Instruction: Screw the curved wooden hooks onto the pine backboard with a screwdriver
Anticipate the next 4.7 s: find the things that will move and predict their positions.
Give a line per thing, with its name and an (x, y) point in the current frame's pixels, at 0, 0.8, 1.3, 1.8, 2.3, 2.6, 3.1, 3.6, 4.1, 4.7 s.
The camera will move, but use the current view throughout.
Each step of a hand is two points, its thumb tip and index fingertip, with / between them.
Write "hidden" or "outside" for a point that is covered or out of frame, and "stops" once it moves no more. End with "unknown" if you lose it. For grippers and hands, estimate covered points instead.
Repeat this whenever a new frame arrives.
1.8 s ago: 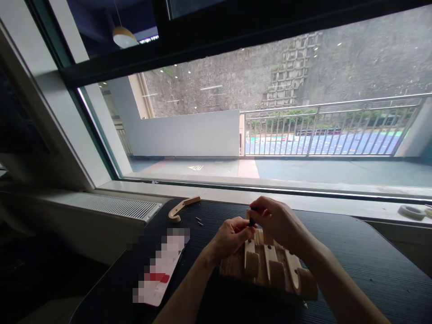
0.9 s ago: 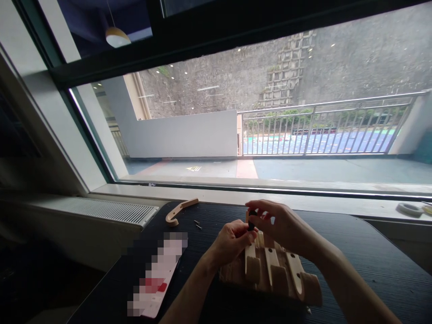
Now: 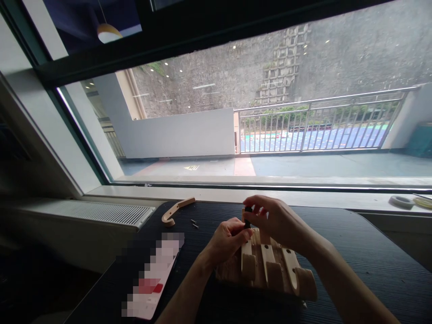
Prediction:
left hand: (252, 230)/(244, 243) (253, 228)/(253, 234) (253, 229)/(253, 235) (252, 229)/(250, 238) (251, 229)/(247, 242) (251, 228)/(251, 241) (251, 228)/(245, 242) stops

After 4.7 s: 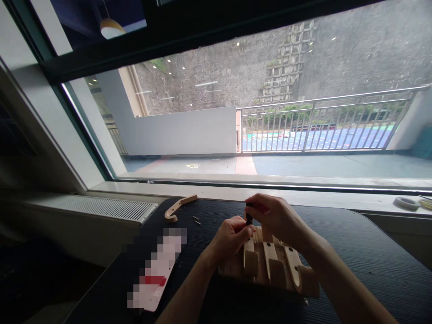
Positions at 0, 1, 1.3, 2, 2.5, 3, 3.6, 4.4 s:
black-handled screwdriver: (249, 220) (251, 220) (253, 221) (256, 231) (256, 230) (264, 232) (262, 234) (263, 235)
pine backboard with curved hooks: (265, 265) (265, 265) (268, 265) (266, 271) (271, 266) (276, 266) stops
left hand: (254, 226)/(250, 241) (239, 217)/(242, 214) (241, 233)/(243, 224) (244, 236)/(244, 229) (247, 259)/(236, 254) (273, 248)/(268, 244) (270, 249)/(260, 254) (269, 250)/(266, 253)
right hand: (248, 209)/(245, 206) (249, 208)/(251, 207) (253, 209)/(252, 207) (256, 219)/(248, 216) (255, 221)/(251, 222) (264, 226)/(265, 229) (267, 225)/(258, 230) (265, 223)/(257, 226)

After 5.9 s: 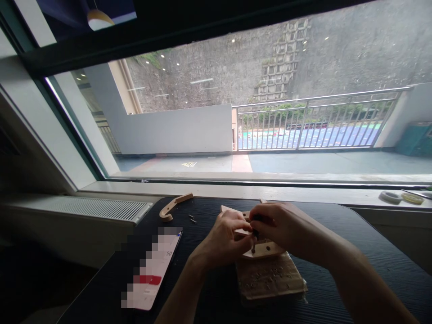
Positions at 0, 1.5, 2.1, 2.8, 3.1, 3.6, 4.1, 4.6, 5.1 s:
black-handled screwdriver: (255, 232) (251, 231) (254, 234) (253, 233) (253, 234) (250, 234) (251, 234) (279, 221) (300, 217)
left hand: (254, 238)/(255, 237) (230, 213)/(226, 202) (230, 212)/(226, 202) (230, 213)/(226, 202) (230, 213)/(226, 202) (230, 213)/(226, 203) (230, 213)/(227, 203) (230, 211)/(227, 203) (219, 220)/(219, 226)
right hand: (255, 220)/(254, 228) (253, 227)/(254, 228) (250, 230)/(256, 232) (254, 229)/(256, 232) (247, 225)/(256, 227) (248, 224)/(253, 229) (251, 232)/(257, 236) (280, 224)/(275, 216) (312, 227)/(305, 216)

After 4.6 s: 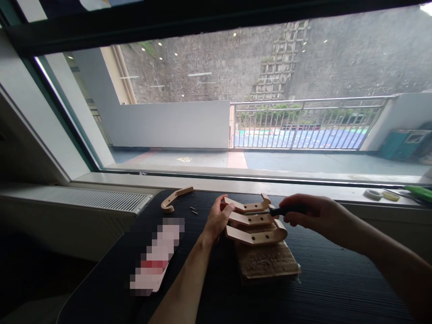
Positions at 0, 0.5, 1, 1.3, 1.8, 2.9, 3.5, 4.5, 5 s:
black-handled screwdriver: (281, 212) (298, 209) (298, 240) (294, 245) (286, 232) (281, 222) (258, 220) (255, 220) (254, 221)
left hand: (233, 204)/(229, 197) (224, 211)/(223, 217) (254, 274)/(240, 237) (241, 260)/(238, 233) (255, 268)/(245, 238) (243, 229)/(236, 215) (237, 209)/(236, 215) (240, 214)/(238, 221) (239, 214)/(238, 221)
right hand: (283, 214)/(277, 208) (310, 217)/(302, 209) (300, 241)/(293, 235) (296, 249)/(291, 246) (281, 234)/(276, 221) (288, 220)/(286, 225) (263, 220)/(264, 227) (252, 219)/(256, 214) (250, 215)/(259, 215)

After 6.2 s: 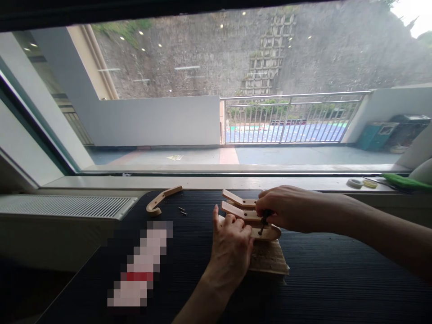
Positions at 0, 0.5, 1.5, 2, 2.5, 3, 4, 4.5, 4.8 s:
left hand: (254, 236)/(255, 236) (254, 236)/(254, 235) (255, 236)/(252, 235) (254, 235)/(254, 236) (253, 236)/(255, 236) (255, 240)/(263, 242) stops

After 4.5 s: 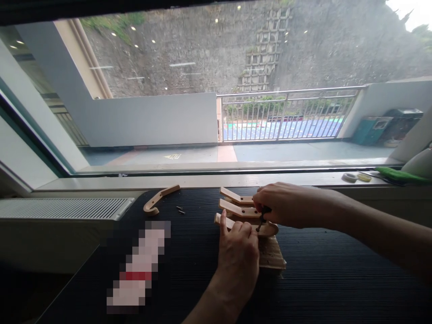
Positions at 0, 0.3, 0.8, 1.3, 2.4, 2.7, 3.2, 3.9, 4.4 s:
black-handled screwdriver: (263, 215) (261, 217) (263, 214) (262, 213) (263, 214) (266, 216) (249, 216) stops
left hand: (252, 238)/(260, 239) (253, 239)/(260, 238) (254, 238)/(261, 238) (254, 240)/(260, 239) (256, 240)/(261, 240) (242, 221)/(248, 217) (225, 216)/(226, 212) (234, 223)/(234, 221) (233, 221)/(232, 224)
right hand: (267, 215)/(264, 216) (259, 208)/(267, 216) (269, 209)/(268, 215) (258, 211)/(264, 208) (263, 210)/(270, 214) (263, 202)/(276, 209) (249, 208)/(258, 214) (245, 211)/(253, 217) (246, 208)/(254, 213)

